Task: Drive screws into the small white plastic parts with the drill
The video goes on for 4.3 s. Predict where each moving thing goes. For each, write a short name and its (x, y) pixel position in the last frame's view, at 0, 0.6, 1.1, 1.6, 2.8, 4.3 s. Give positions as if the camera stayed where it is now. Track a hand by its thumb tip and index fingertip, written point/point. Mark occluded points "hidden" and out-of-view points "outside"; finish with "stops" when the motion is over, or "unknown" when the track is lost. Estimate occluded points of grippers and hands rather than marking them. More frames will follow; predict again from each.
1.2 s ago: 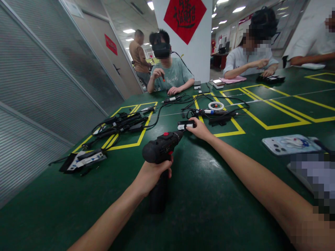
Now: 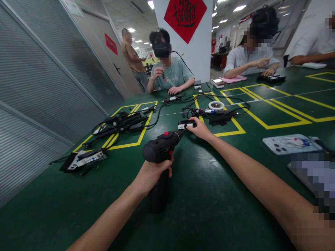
black and red cordless drill: (160, 160) (160, 160) (160, 160) (160, 160) (159, 159) (188, 190)
left hand: (174, 161)/(174, 158) (175, 162)/(174, 158) (174, 161)/(173, 159) (174, 161)/(174, 158) (171, 160)/(172, 155) (182, 154)/(183, 142)

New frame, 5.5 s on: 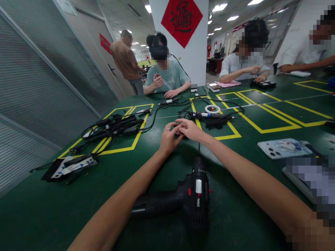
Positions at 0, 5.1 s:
left hand: (183, 134)/(183, 126) (157, 156)/(152, 143)
right hand: (180, 130)/(174, 122) (188, 133)/(183, 131)

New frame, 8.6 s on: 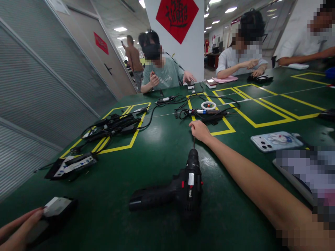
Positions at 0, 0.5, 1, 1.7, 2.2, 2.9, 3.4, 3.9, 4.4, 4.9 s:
black and red cordless drill: (179, 191) (179, 191) (179, 191) (179, 191) (179, 191) (179, 191) (180, 192) (158, 176) (139, 165) (143, 159)
small black and white plastic part: hidden hidden (107, 176) (183, 127) (185, 125) (183, 128) stops
right hand: (193, 126)/(189, 127) (193, 126)/(189, 127) (193, 126)/(189, 127) (186, 127)/(186, 121) (186, 128)/(186, 120) (183, 130)/(184, 122) (182, 130)/(183, 123) (183, 129)/(183, 121) stops

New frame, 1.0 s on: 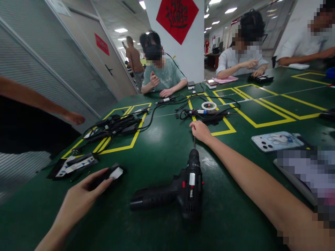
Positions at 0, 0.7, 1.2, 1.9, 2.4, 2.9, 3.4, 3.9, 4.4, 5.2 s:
black and red cordless drill: (180, 191) (180, 191) (180, 191) (180, 191) (181, 192) (159, 176) (140, 165) (144, 159) (146, 159) (151, 156)
small black and white plastic part: (108, 176) (183, 127) (186, 126) (184, 128) stops
left hand: (113, 177)/(114, 167) (184, 132)/(185, 123) (188, 130)/(188, 123) (174, 191)/(183, 158) (169, 203)/(178, 176) (168, 185)/(167, 173) (155, 171)/(156, 154) (154, 164)/(160, 151) (154, 162)/(164, 153) (162, 159)/(166, 157)
right hand: (193, 126)/(189, 127) (186, 127)/(187, 121) (187, 129)/(187, 120) (183, 130)/(184, 123) (182, 130)/(184, 124) (183, 129)/(183, 121) stops

